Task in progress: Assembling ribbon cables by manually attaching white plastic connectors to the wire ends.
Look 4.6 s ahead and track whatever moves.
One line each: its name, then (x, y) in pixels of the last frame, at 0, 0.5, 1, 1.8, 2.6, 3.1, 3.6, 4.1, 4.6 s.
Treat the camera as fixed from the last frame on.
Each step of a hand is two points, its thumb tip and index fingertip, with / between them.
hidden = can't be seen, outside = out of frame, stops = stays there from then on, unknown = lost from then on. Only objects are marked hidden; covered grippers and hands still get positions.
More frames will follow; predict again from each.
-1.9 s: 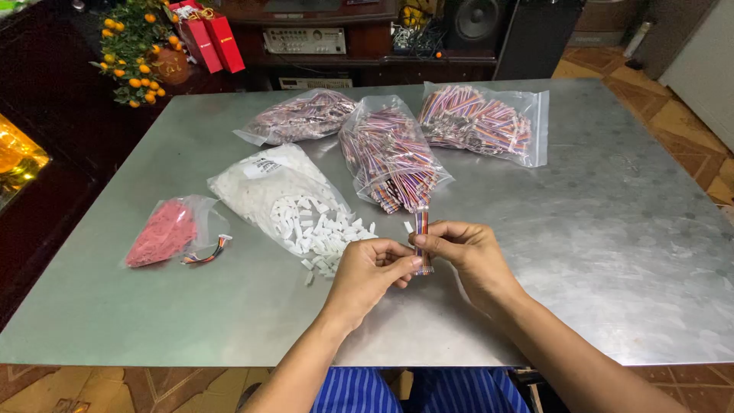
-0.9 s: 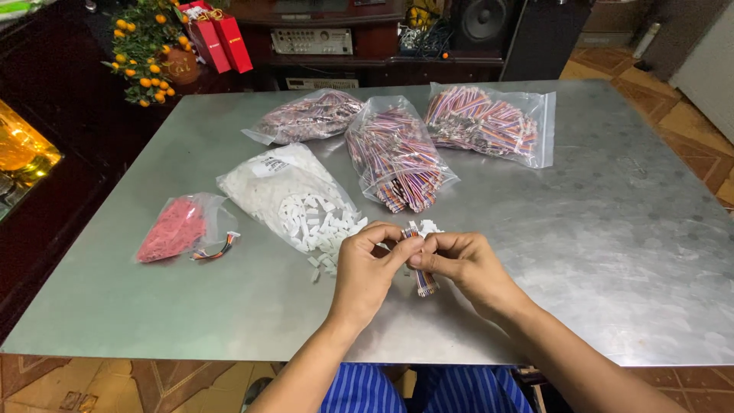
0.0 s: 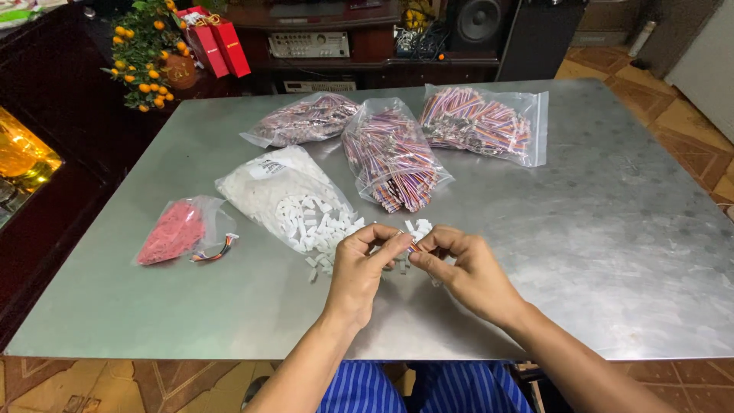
multicolored ribbon cable: (422, 255) (417, 247) (416, 246) (433, 231) (433, 229) (424, 229) (421, 234) stops
left hand: (413, 236)/(407, 239) (409, 234)/(409, 237) (408, 239)/(404, 246) (392, 253)/(387, 252) (412, 269)/(409, 264) (403, 237)/(410, 232) (398, 232)/(404, 219) stops
right hand: (412, 259)/(418, 267) (406, 251)/(408, 250) (409, 246)/(410, 251) (428, 230)/(427, 236) (432, 228)/(432, 235) (427, 232)/(421, 238) (423, 237)/(420, 241) stops

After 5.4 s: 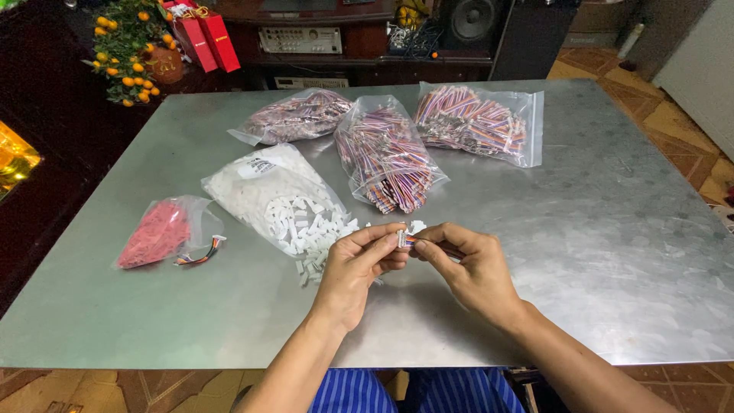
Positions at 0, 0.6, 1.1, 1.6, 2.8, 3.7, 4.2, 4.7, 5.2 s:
multicolored ribbon cable: (417, 242) (418, 246) (422, 249) (421, 253) (415, 256) (421, 252) (418, 255) stops
left hand: (397, 238)/(403, 228) (400, 241)/(406, 229) (409, 253)/(409, 234) (402, 255)/(406, 237) (405, 257)/(407, 241) (400, 241)/(405, 236) (402, 244)/(407, 250) (406, 246)/(410, 259) (399, 241)/(402, 259)
right hand: (415, 244)/(413, 247) (418, 245)/(416, 256) (422, 248)/(423, 257) (419, 250)/(421, 257) (420, 254)/(418, 263) (415, 257)/(418, 261) (412, 250)/(411, 255) (412, 252)/(409, 259) (409, 255)/(409, 264)

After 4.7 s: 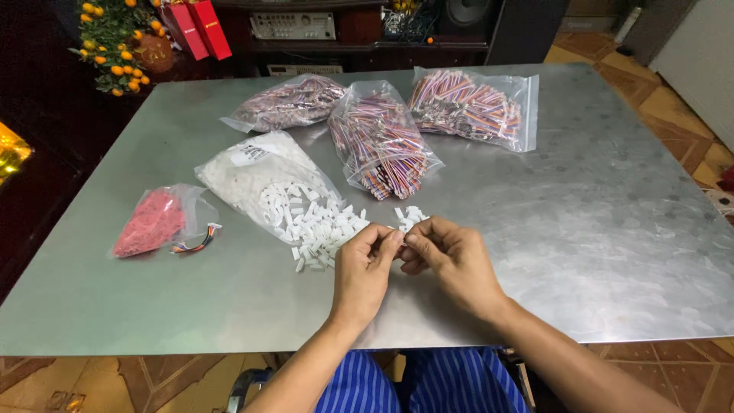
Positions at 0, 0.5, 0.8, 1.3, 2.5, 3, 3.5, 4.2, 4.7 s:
multicolored ribbon cable: (409, 240) (409, 239) (407, 240) (401, 238) (514, 238) stops
white plastic connector: (403, 235) (400, 235) (402, 235) (391, 231) hidden hidden (484, 217) stops
multicolored ribbon cable: hidden hidden hidden hidden (402, 184) (415, 193) (409, 218) (418, 228) (418, 248)
left hand: (401, 232)/(406, 245) (394, 227)/(398, 245) (398, 228)/(401, 244) (387, 222)/(390, 241) (386, 233)/(386, 233) (401, 248)/(406, 243) (408, 247)/(402, 235) (414, 255)/(418, 250) (419, 239)/(415, 228)
right hand: (408, 238)/(405, 245) (404, 241)/(405, 250) (405, 241)/(405, 249) (400, 242)/(398, 249) (405, 184)/(408, 186) (427, 204)/(425, 190) (409, 236)/(408, 234) (404, 241)/(409, 240) (402, 241)/(408, 245)

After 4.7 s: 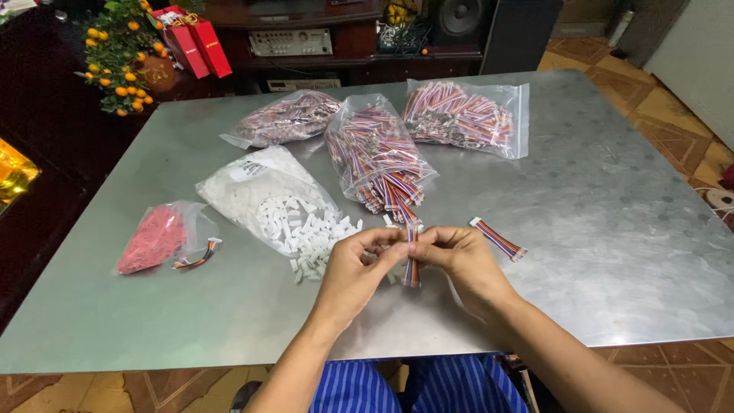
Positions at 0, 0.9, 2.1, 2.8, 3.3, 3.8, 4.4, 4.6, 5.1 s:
multicolored ribbon cable: (412, 255) (412, 260) (411, 269) (418, 281) (420, 236) (420, 236) (414, 236) (410, 240) (409, 244)
white plastic connector: hidden hidden hidden hidden hidden (391, 257) (395, 233) stops
left hand: (413, 246)/(409, 235) (409, 243)/(407, 241) (407, 243)/(401, 248) (414, 252)/(410, 249) (417, 270)/(403, 245) (394, 269)/(390, 258) (394, 238)/(393, 228) stops
right hand: (397, 249)/(403, 252) (396, 251)/(406, 257) (393, 258)/(402, 270) (393, 272)/(404, 281) (411, 237)/(413, 241) (416, 239)/(417, 246) (417, 236)/(412, 240) (412, 243)/(410, 247) (407, 246)/(406, 250)

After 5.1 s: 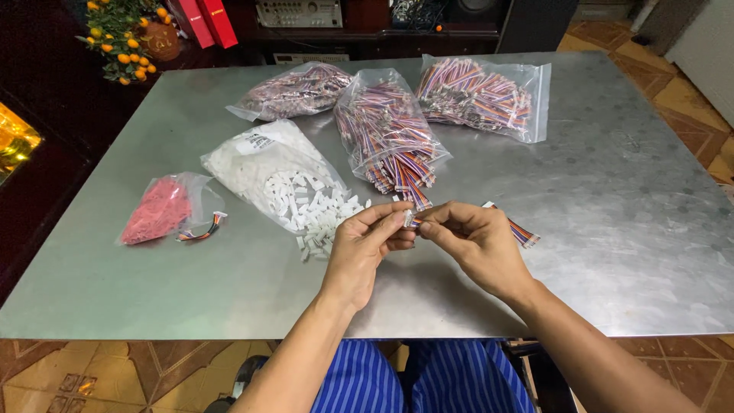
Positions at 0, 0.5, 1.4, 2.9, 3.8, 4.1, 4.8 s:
left hand: (402, 216)/(409, 206) (409, 221)/(415, 212) (409, 231)/(417, 215) (402, 215)/(408, 225) (400, 215)/(402, 235) (403, 218)/(405, 238) (399, 215)/(399, 237)
right hand: (419, 226)/(417, 231) (423, 230)/(423, 241) (426, 228)/(420, 238) (412, 226)/(413, 232) (406, 233)/(408, 240) stops

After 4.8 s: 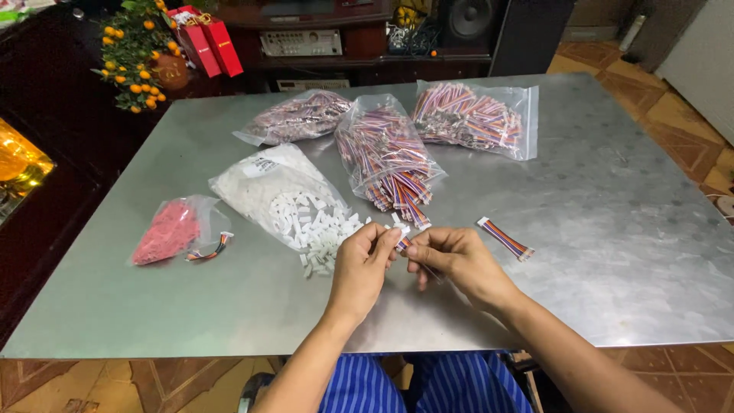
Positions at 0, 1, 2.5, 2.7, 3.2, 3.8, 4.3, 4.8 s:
multicolored ribbon cable: (413, 251) hidden (484, 217) stops
white plastic connector: (399, 239) hidden (460, 211) stops
multicolored ribbon cable: hidden (420, 195) (415, 264) (421, 268) (413, 239) (432, 218) (430, 226) (419, 232)
white plastic connector: hidden hidden hidden hidden hidden hidden (404, 246) (405, 231)
left hand: (396, 230)/(397, 251) (395, 238)/(392, 245) (416, 239)/(410, 239) (422, 245)/(413, 243) (407, 228)/(402, 237) (402, 262)/(411, 245) (404, 252)/(401, 248) (398, 235)/(401, 226)
right hand: (407, 248)/(408, 258) (429, 201)/(429, 202) (395, 262)/(405, 265) (405, 264)/(415, 269) (395, 245)/(396, 248) (428, 220)/(427, 224) (425, 228)/(425, 233) (419, 235)/(419, 239)

